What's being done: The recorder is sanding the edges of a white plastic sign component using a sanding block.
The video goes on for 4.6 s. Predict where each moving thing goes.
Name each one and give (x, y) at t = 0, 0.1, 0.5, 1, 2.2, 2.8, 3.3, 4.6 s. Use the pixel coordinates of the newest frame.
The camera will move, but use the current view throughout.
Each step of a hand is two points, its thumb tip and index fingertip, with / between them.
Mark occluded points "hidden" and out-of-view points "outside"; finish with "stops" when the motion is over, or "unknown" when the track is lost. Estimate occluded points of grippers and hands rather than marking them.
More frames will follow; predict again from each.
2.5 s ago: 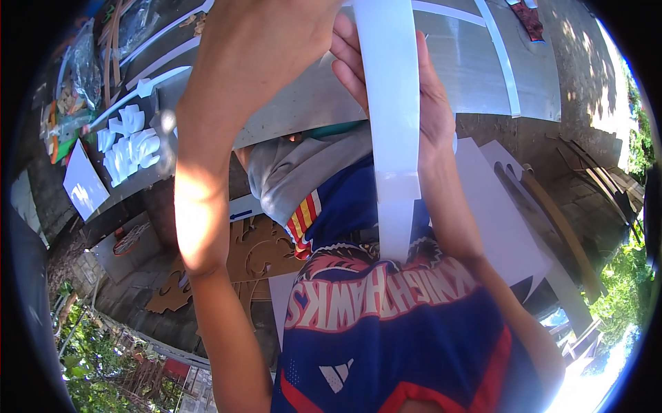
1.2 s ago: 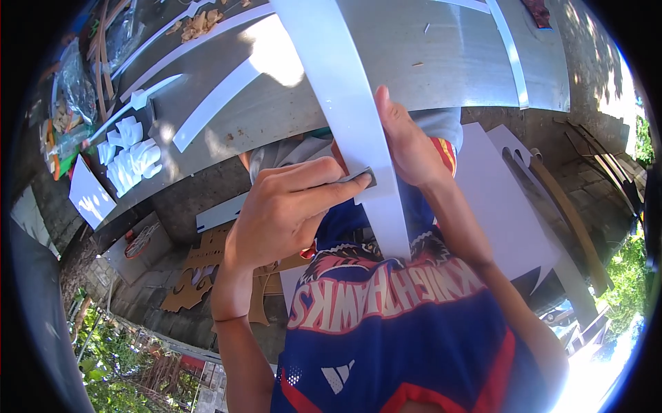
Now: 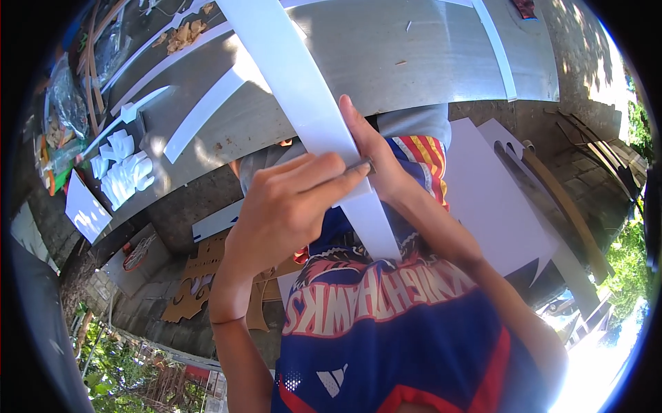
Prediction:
long white plastic sign piece: (310, 108) (309, 105) (310, 105) (319, 99) (326, 109) (323, 113) (347, 123) (337, 113)
folded dark gray sandpaper: (362, 168) (368, 183) (355, 175) (355, 191) (368, 182) (359, 203) (331, 266) (378, 198)
left hand: (329, 198)/(366, 178) (332, 205)/(372, 187) (321, 205)/(357, 184) (314, 209)/(355, 193) (338, 199)/(381, 182) (324, 212)/(362, 197) (300, 276)/(329, 265) (328, 239)/(356, 200)
right hand: (349, 96)/(305, 124) (347, 97)/(303, 124) (341, 98)/(299, 128) (351, 91)/(308, 123) (354, 97)/(309, 121) (353, 94)/(311, 121) (382, 81)/(312, 130) (376, 83)/(323, 142)

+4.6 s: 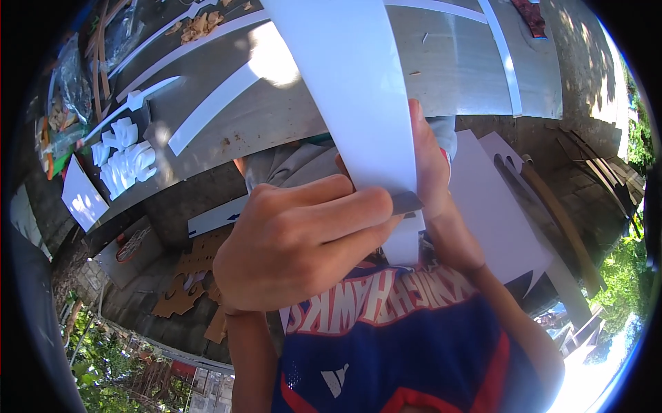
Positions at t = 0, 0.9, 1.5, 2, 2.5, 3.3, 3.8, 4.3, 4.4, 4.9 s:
long white plastic sign piece: (367, 119) (366, 94) (362, 80) (362, 77) (366, 83) (368, 76) (371, 73) (386, 81) (393, 81) (405, 78)
folded dark gray sandpaper: (401, 203) (381, 151) (382, 143) (391, 154) (385, 152) (386, 130) (397, 126) (334, 100) (336, 120) (352, 163)
left hand: (349, 241)/(380, 205) (364, 170)/(359, 163) (349, 153)/(345, 159) (344, 161)/(348, 164) (331, 160)/(351, 149) (346, 159)/(358, 161) (357, 147)/(359, 156) (281, 126)/(347, 97) (286, 133)/(348, 107) (310, 167)/(379, 150)
right hand: (408, 94)/(350, 145) (381, 47)/(343, 76) (374, 26)/(340, 56) (382, 17)/(340, 42) (390, 22)/(344, 50) (396, 24)/(348, 52) (402, 21)/(353, 48) (426, 26)/(364, 47) (433, 20)/(366, 40) (444, 10)/(369, 19)

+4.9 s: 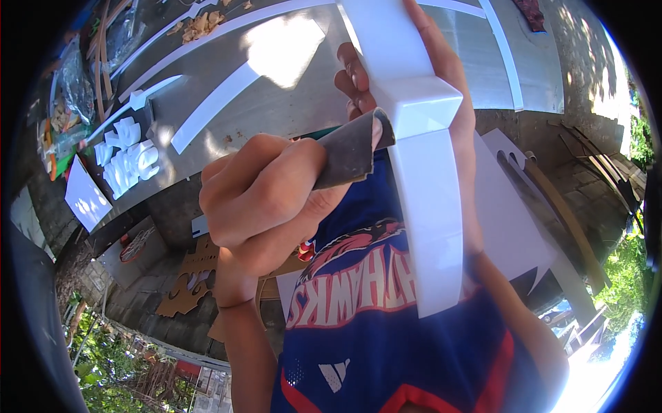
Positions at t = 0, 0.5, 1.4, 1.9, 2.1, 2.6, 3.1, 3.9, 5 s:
long white plastic sign piece: (401, 67) (382, 91) (376, 131) (364, 128) (360, 116) (321, 39) (291, 34) (310, 29) (295, 35)
folded dark gray sandpaper: (350, 149) (419, 212) (399, 260) (372, 188) (370, 170) (335, 72) (307, 63) (379, 119) (340, 101)
left hand: (309, 155)/(375, 132) (370, 226)/(395, 212) (369, 268)/(381, 263) (342, 211)/(376, 189) (349, 198)/(372, 172) (318, 103)/(338, 78) (302, 82)/(317, 65) (361, 127)/(382, 108) (330, 130)/(347, 103)
right hand: outside/(364, 11) (404, 32)/(351, 61) (391, 84)/(358, 113) (391, 110)/(349, 128) (379, 100)/(348, 116) (342, 30)/(318, 41) (312, 28)/(286, 40) (369, 71)/(330, 71) (360, 89)/(322, 85)

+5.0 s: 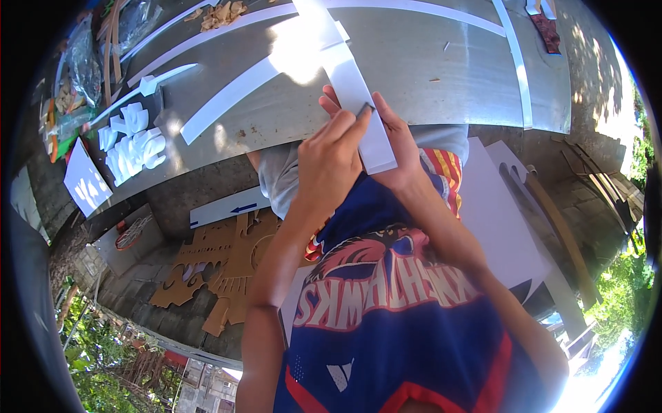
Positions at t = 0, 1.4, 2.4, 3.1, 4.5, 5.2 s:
long white plastic sign piece: (327, 36) (349, 57) (364, 51) (404, 67) (323, 63) (323, 63)
folded dark gray sandpaper: (366, 108) (388, 80) (321, 67) (313, 128) (344, 129) (338, 133)
left hand: (354, 136)/(373, 112) (374, 107)/(397, 90) (329, 88)/(340, 62) (284, 157)/(313, 101) (336, 131)/(330, 128) (344, 125)/(326, 130)
right hand: (386, 98)/(349, 90) (398, 91)/(351, 77) (415, 86)/(363, 74) (457, 101)/(384, 66) (384, 105)/(349, 106) (384, 103)/(348, 102)

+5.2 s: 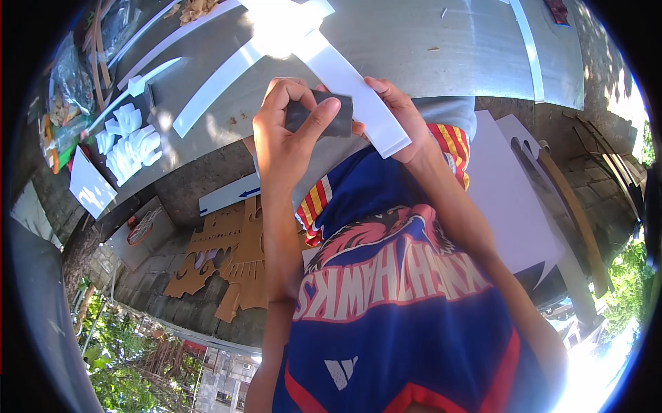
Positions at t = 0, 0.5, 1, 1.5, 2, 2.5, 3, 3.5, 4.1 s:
folded dark gray sandpaper: (323, 114) (303, 110) (306, 112) (296, 108) (348, 110) (364, 127) (356, 91) (367, 95) (373, 116)
left hand: (329, 103)/(309, 111) (317, 101)/(306, 77) (325, 114)/(318, 97) (316, 101)/(309, 94) (368, 126)/(353, 118) (375, 138)/(373, 123) (358, 108)/(363, 94) (360, 114)/(372, 98) (360, 123)/(369, 109)
right hand: (375, 76)/(335, 79) (372, 73)/(333, 77) (370, 73)/(331, 75) (359, 76)/(325, 78) (357, 79)/(330, 83) (362, 75)/(325, 78) (369, 81)/(340, 86) (366, 80)/(330, 79) (359, 84)/(332, 84)

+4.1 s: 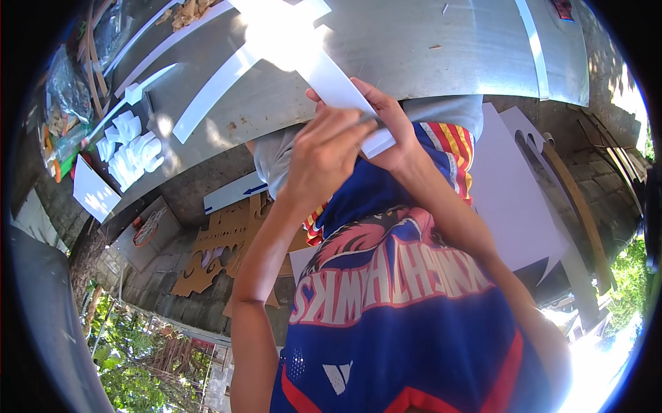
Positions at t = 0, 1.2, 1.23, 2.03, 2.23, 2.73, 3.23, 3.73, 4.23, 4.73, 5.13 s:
long white plastic sign piece: (296, 46) (294, 44) (294, 43) (305, 43) (289, 46) (282, 63) (321, 69) (346, 62) (269, 67) (275, 63) (288, 50)
folded dark gray sandpaper: (370, 121) (380, 118) (392, 142) (359, 130) (279, 122) (242, 175) (261, 199) (264, 190) (231, 149) (224, 138) (223, 138)
left hand: (358, 128)/(365, 114) (369, 147)/(380, 135) (375, 155)/(388, 145) (349, 144)/(359, 129) (304, 139)/(295, 121) (273, 185)/(247, 164) (307, 216)/(266, 188) (308, 223)/(272, 184) (193, 158)/(225, 124) (201, 144)/(224, 108) (196, 146)/(226, 118)
right hand: (355, 86)/(328, 87) (355, 81)/(319, 85) (354, 80)/(318, 83) (361, 62)/(316, 68) (350, 64)/(305, 65) (399, 89)/(295, 75) (449, 108)/(311, 75) (475, 125)/(339, 77) (393, 145)/(327, 87) (328, 125)/(315, 89) (327, 116)/(320, 77)

